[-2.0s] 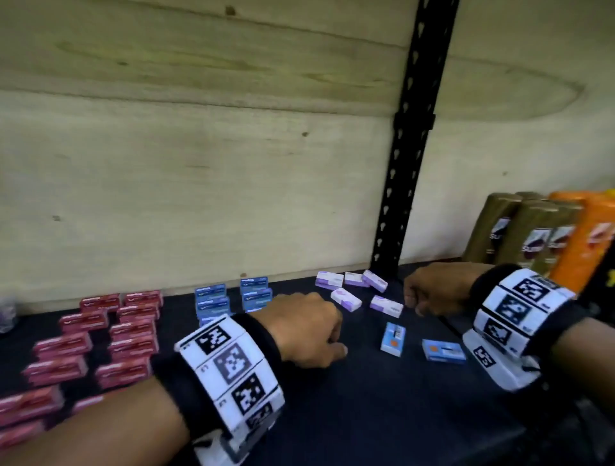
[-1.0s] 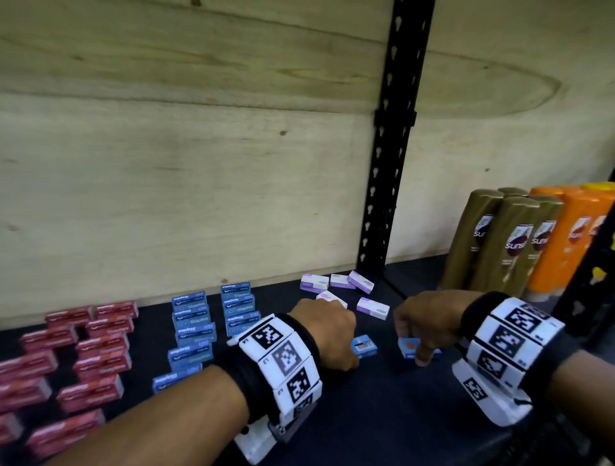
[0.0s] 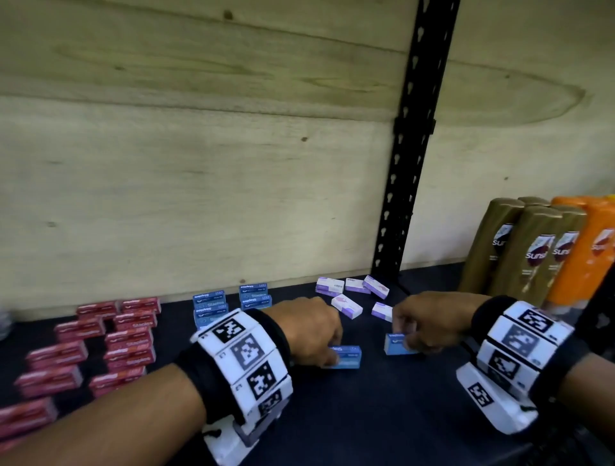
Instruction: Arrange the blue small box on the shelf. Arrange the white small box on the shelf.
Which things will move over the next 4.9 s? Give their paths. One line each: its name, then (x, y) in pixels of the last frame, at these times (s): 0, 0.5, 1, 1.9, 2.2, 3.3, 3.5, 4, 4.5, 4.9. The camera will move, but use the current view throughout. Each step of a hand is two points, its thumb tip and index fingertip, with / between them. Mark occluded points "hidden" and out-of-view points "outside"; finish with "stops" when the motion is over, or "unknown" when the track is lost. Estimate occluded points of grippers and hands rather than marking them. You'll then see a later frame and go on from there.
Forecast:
small blue staples box: (344, 357) (231, 381) (213, 398) (197, 393) stops
small blue staples box: (400, 344) (325, 371) (286, 381) (271, 388) stops
small white and purple box: (330, 287) (330, 287) (330, 287) (330, 287) (330, 287) (298, 297) (298, 298) (301, 294) (303, 297) (303, 288)
left hand: (339, 358)/(331, 353) (223, 386)/(212, 380) (198, 416)/(193, 400) (308, 296)/(301, 288) (318, 286)/(316, 270) (285, 301)/(290, 287) (290, 300)/(290, 288) (296, 296)/(300, 282) (295, 302)/(299, 287) (298, 282)/(298, 286)
right hand: (407, 343)/(406, 340) (322, 376)/(320, 367) (277, 391)/(276, 377) (359, 274)/(359, 270) (359, 285)/(359, 277) (333, 294)/(331, 283) (334, 294)/(326, 282) (330, 288)/(321, 279) (327, 281)/(321, 280) (338, 282)/(322, 278)

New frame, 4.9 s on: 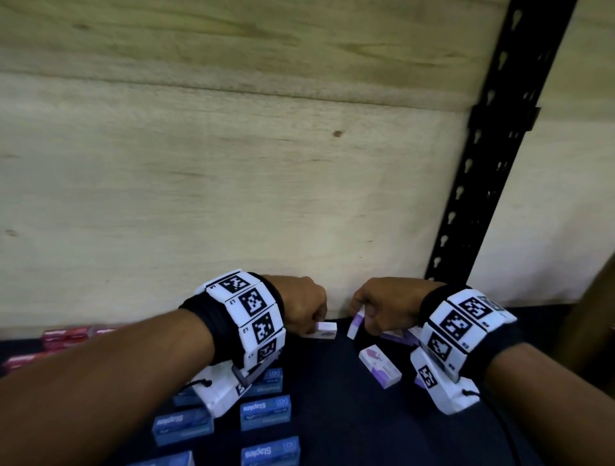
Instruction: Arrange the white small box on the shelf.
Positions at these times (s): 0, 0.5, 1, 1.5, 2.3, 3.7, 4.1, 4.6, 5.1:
small white and purple box: (322, 331) (326, 328) (331, 330) (334, 330) (340, 330) stops
small white and purple box: (357, 323) (362, 323) (373, 324) stops
small white and purple box: (380, 366) (380, 366) (380, 366) (383, 366) (345, 376) (323, 361) (321, 357) hidden hidden
small white and purple box: (398, 336) (398, 336) (398, 336) (409, 338) (403, 346) (382, 353) (381, 354) hidden hidden
small white and purple box: (421, 380) (421, 380) (421, 380) (421, 380) (421, 380) (421, 380) (421, 380) (421, 380) (442, 389)
small white and purple box: (428, 346) (428, 346) (428, 346) (428, 346) hidden hidden hidden (411, 339) (426, 334)
left hand: (316, 322)/(316, 325) (321, 322)/(319, 322) (343, 314)/(335, 294) (368, 366)/(395, 346) (334, 374)/(334, 364) (330, 361)/(323, 344) (339, 356)/(322, 334) (412, 407)/(426, 370) (429, 394)/(436, 369)
right hand: (369, 326)/(348, 317) (363, 318)/(362, 318) (383, 326)/(382, 315) (430, 354)/(426, 332) (404, 366)/(392, 335) (384, 353)/(359, 348) (387, 357)/(364, 332) (424, 351)/(412, 322) (443, 350)/(434, 330)

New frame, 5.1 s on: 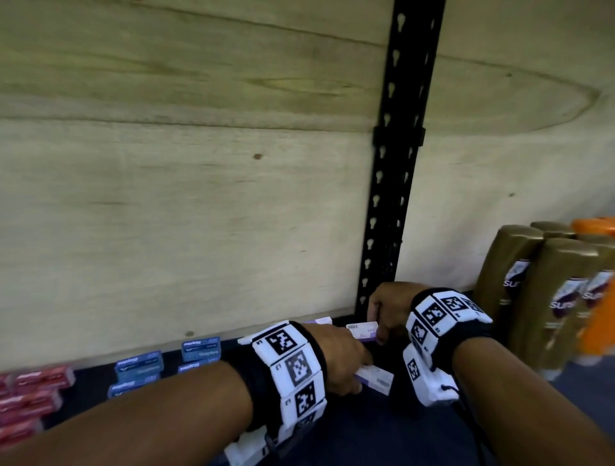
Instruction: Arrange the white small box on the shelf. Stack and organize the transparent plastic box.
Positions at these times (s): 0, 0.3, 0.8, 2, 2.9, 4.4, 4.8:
small white and purple box: (375, 379) (363, 396) (308, 408) (303, 428) (278, 393) hidden hidden
small white and purple box: (362, 331) (364, 328) (374, 341) (363, 375) (333, 379) hidden hidden
left hand: (361, 385)/(370, 361) (346, 398)/(353, 379) (285, 401)/(282, 408) (292, 445)/(284, 404) (270, 379)/(259, 363) unknown
right hand: (378, 343)/(371, 326) (383, 347)/(375, 322) (388, 347)/(389, 333) (372, 378)/(360, 365) (340, 392)/(335, 363) outside unknown

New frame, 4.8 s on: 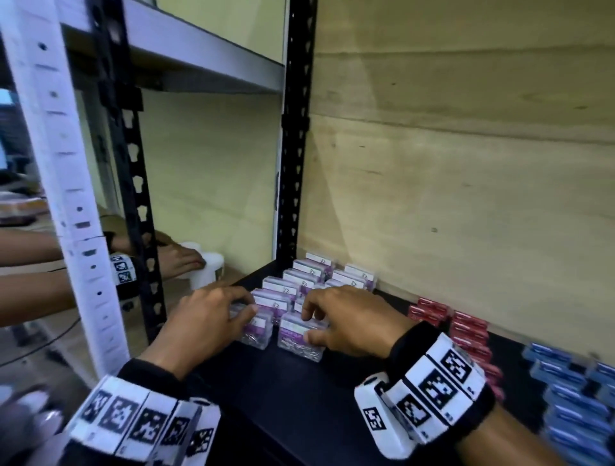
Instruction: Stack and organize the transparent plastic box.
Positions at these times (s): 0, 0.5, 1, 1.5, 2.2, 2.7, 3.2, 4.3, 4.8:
clear plastic paper clip box: (253, 327) (263, 335) (268, 344) (262, 346) stops
clear plastic paper clip box: (301, 337) (304, 351) (308, 366) stops
clear plastic paper clip box: (270, 304) (270, 304) (270, 304) (273, 310) (280, 318) (277, 325) stops
clear plastic paper clip box: (309, 314) (309, 314) (309, 314) (314, 321) (319, 330) (320, 339) (321, 340) (324, 346) (324, 346)
left hand: (258, 305)/(256, 302) (266, 313)/(260, 316) (275, 321)/(266, 325) (279, 290)/(285, 284) (279, 309)/(296, 308) (271, 318)/(297, 320) (273, 318)/(300, 316) (279, 280)/(286, 278) (281, 282)/(285, 281)
right hand: (300, 337)/(301, 317) (304, 352)/(301, 330) (307, 367)/(303, 345) (309, 316)/(304, 299) (327, 334)/(309, 311) (331, 341)/(314, 325) (336, 343)/(316, 329) (341, 300)/(336, 287) (340, 304)/(338, 293)

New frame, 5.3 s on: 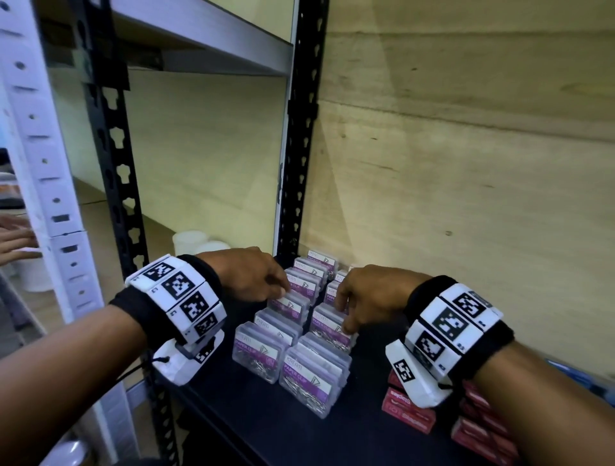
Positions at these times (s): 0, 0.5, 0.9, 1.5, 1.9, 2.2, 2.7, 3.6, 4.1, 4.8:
clear plastic paper clip box: (332, 328) (333, 341) (336, 342) (325, 337) (323, 337) (333, 344) stops
clear plastic paper clip box: (302, 286) (302, 286) (302, 286) (302, 286) (302, 286) (302, 286) (300, 287) (298, 304) (302, 308) (298, 306)
clear plastic paper clip box: hidden (344, 299) (344, 299) (344, 299) (344, 299) (344, 299) (344, 300) (339, 320) (341, 327) (342, 329)
left hand: (288, 292)/(293, 291) (294, 309)/(300, 309) (250, 369)/(294, 297) (253, 373)/(303, 311) (256, 375)/(301, 313) (285, 321)/(301, 274) (296, 276)/(307, 268) (293, 293)/(309, 292) (295, 298)/(309, 299) (312, 283)/(316, 278)
right hand: (340, 330)/(336, 310) (340, 349)/(335, 332) (305, 361)/(334, 334) (306, 400)/(322, 342) (306, 399)/(321, 340) (307, 324)/(327, 311) (351, 301)/(352, 286) (341, 320)/(340, 305) (340, 328)/(340, 317) (343, 303)/(343, 294)

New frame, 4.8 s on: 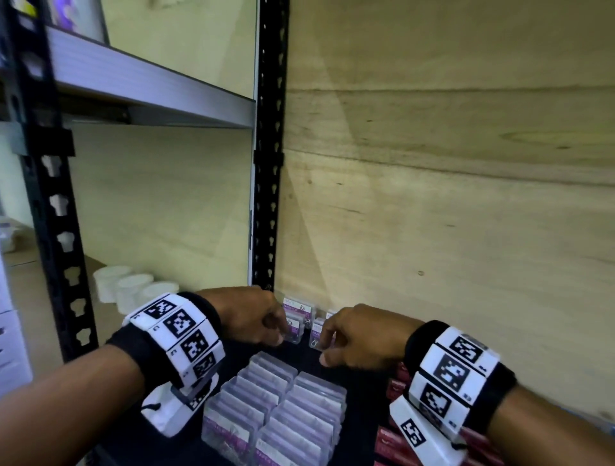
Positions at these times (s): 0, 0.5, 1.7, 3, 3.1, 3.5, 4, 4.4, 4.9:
clear plastic paper clip box: (292, 328) (286, 325) (283, 354) stops
clear plastic paper clip box: (319, 333) (330, 337) (326, 371) stops
clear plastic paper clip box: (299, 310) (299, 310) (299, 310) (300, 312) (300, 312) (298, 318) (292, 340) (290, 344) (292, 347)
clear plastic paper clip box: (341, 325) (341, 325) (341, 325) (341, 327) (341, 327) (340, 332) (331, 352) (331, 358) (332, 362)
left hand: (285, 340)/(290, 332) (277, 318)/(293, 307) (279, 343)/(296, 345) (293, 304)/(304, 295) (292, 302)/(303, 295) (290, 308)/(303, 303) (282, 330)/(299, 328) (281, 333)/(297, 334) (285, 339)/(299, 339)
right hand: (318, 361)/(319, 349) (339, 337)/(335, 324) (333, 377)/(320, 360) (354, 327)/(348, 315) (355, 325)/(348, 316) (348, 331)/(342, 314) (340, 355)/(333, 340) (339, 364)/(333, 350) (341, 366)/(332, 357)

